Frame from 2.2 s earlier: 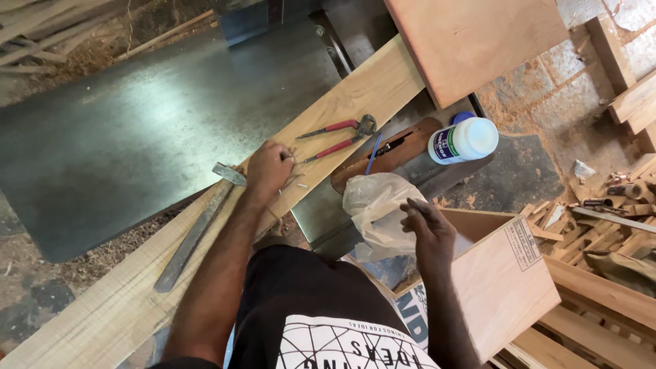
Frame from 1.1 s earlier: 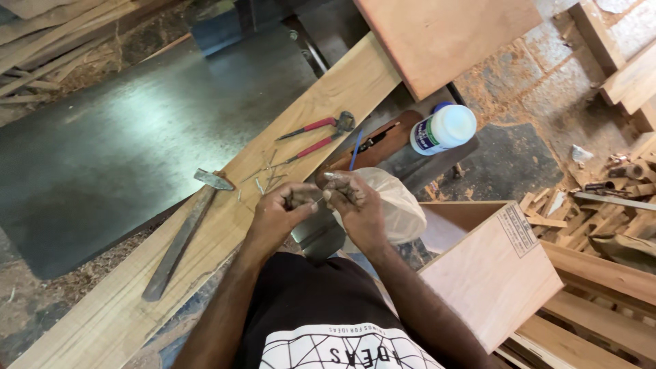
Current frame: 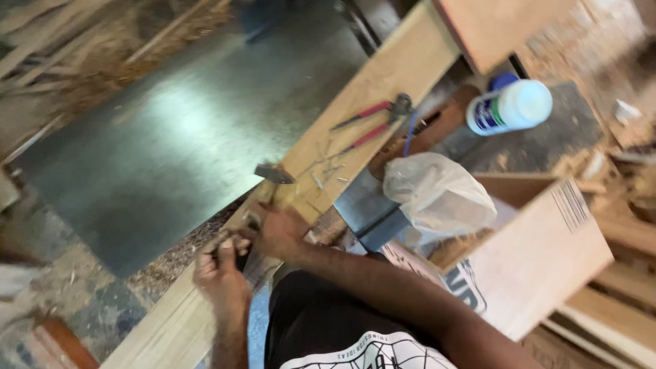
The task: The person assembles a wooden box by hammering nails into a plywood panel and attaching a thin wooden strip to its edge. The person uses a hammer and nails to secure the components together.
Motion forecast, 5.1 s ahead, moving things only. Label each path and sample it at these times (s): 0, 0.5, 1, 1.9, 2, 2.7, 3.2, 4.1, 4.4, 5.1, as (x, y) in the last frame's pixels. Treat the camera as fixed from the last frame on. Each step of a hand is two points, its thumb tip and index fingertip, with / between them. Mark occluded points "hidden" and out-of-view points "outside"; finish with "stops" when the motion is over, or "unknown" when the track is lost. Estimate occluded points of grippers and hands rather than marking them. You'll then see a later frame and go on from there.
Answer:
hammer with wooden handle: (256, 210) (464, 304) outside outside outside (475, 316) (478, 315) (439, 337) (482, 317) (479, 315)
left hand: (225, 237)/(222, 229) (292, 239)/(295, 222) (448, 314)/(452, 309) (461, 279)/(478, 276) (462, 277)/(476, 276) (471, 286)/(480, 283) stops
right hand: (237, 233)/(247, 209) (371, 313)/(397, 267) outside outside outside (434, 307)/(439, 307) (436, 303)/(443, 304) (403, 329)/(404, 330) (439, 307)/(443, 305) (436, 308)/(444, 305)

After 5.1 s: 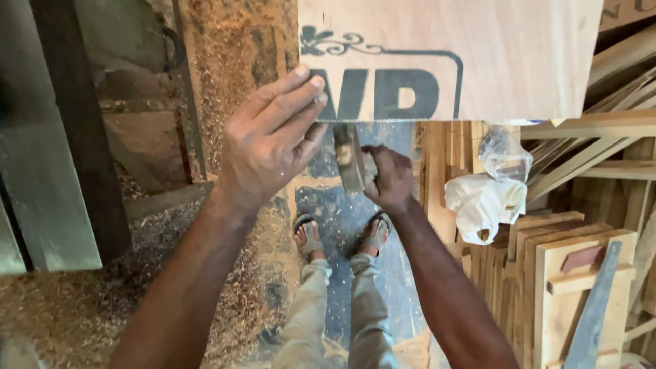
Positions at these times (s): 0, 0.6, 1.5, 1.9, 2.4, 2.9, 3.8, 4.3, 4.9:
hammer with wooden handle: (357, 161) (359, 162) (362, 165) (369, 221) (417, 317) (632, 193) (645, 161) (632, 165) (465, 284)
plywood box with printed logo: (443, 53) (443, 53) (443, 53) (443, 53) (466, 77) (566, 47) (647, 40) (616, 49) (508, 126)
left hand: (329, 116)/(323, 100) (322, 119)/(324, 102) (326, 122)/(328, 104) (304, 149)/(281, 109) (281, 161)/(272, 147) (290, 159)/(285, 160) (298, 148)/(290, 137) (294, 155)/(288, 148) (284, 231)/(267, 212)
right hand: (357, 171)/(365, 152) (357, 172)/(367, 154) (357, 172)/(368, 153) (361, 228)/(366, 222) (406, 306)/(404, 304) (619, 168)/(621, 159) (612, 139)/(630, 131) (605, 136)/(621, 130) (463, 258)/(460, 261)

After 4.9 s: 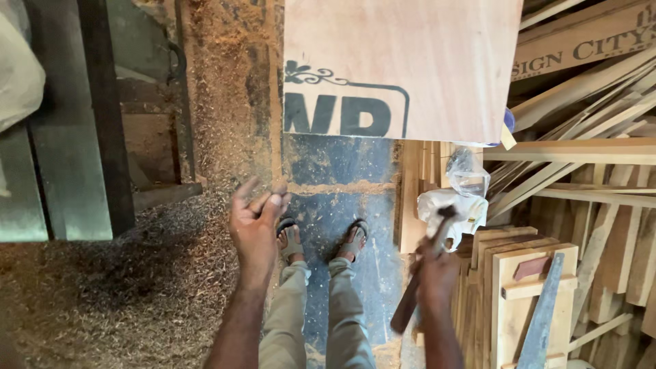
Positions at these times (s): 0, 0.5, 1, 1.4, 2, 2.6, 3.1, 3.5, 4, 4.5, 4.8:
hammer with wooden handle: (424, 264) (364, 302) (383, 310) (376, 313) (371, 321) (370, 319) (367, 287) (371, 281) (400, 166) (390, 135) (375, 138)
left hand: (274, 195)/(263, 179) (311, 106)/(315, 99) (316, 101)/(320, 100) (320, 103)/(323, 102) (318, 103)/(322, 103) (321, 106)/(323, 104) (321, 105)/(323, 101) (320, 107)/(323, 100) (318, 105)/(318, 100) (313, 102)/(317, 97) (313, 101)/(318, 98)
right hand: (423, 242)/(421, 246) (353, 299)/(356, 291) (370, 302)/(373, 295) (363, 306)/(371, 296) (361, 319)/(363, 314) (360, 322)/(373, 306) (357, 308)/(361, 302) (360, 300)/(365, 292) (387, 222)/(417, 193) (376, 181)/(411, 144) (378, 189)/(403, 157)

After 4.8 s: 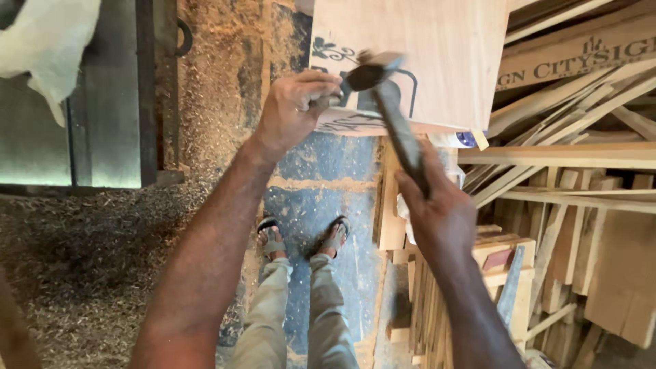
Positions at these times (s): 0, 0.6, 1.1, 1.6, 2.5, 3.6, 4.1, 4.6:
hammer with wooden handle: (400, 128) (465, 131) (376, 140) (416, 136) (417, 202) (410, 215) (441, 208) (432, 214)
small steel nail: (339, 93) (337, 93) (332, 98) (327, 103) hidden hidden hidden hidden
small steel nail: (302, 108) (297, 110) (293, 112) (291, 123) hidden (285, 116) (273, 126) (292, 120)
left hand: (337, 88)/(341, 85) (334, 94)/(337, 91) (331, 95)/(335, 91) (328, 102)/(329, 101) (326, 114)/(318, 85) (300, 104)/(299, 117) (284, 107)/(280, 118) (311, 115)/(300, 93)
right hand: (402, 179)/(426, 148) (411, 176)/(447, 143) (386, 189)/(404, 162) (404, 180)/(432, 149) (407, 232)/(423, 209) (398, 243)/(409, 220) (423, 232)/(425, 221) (418, 245)/(428, 226)

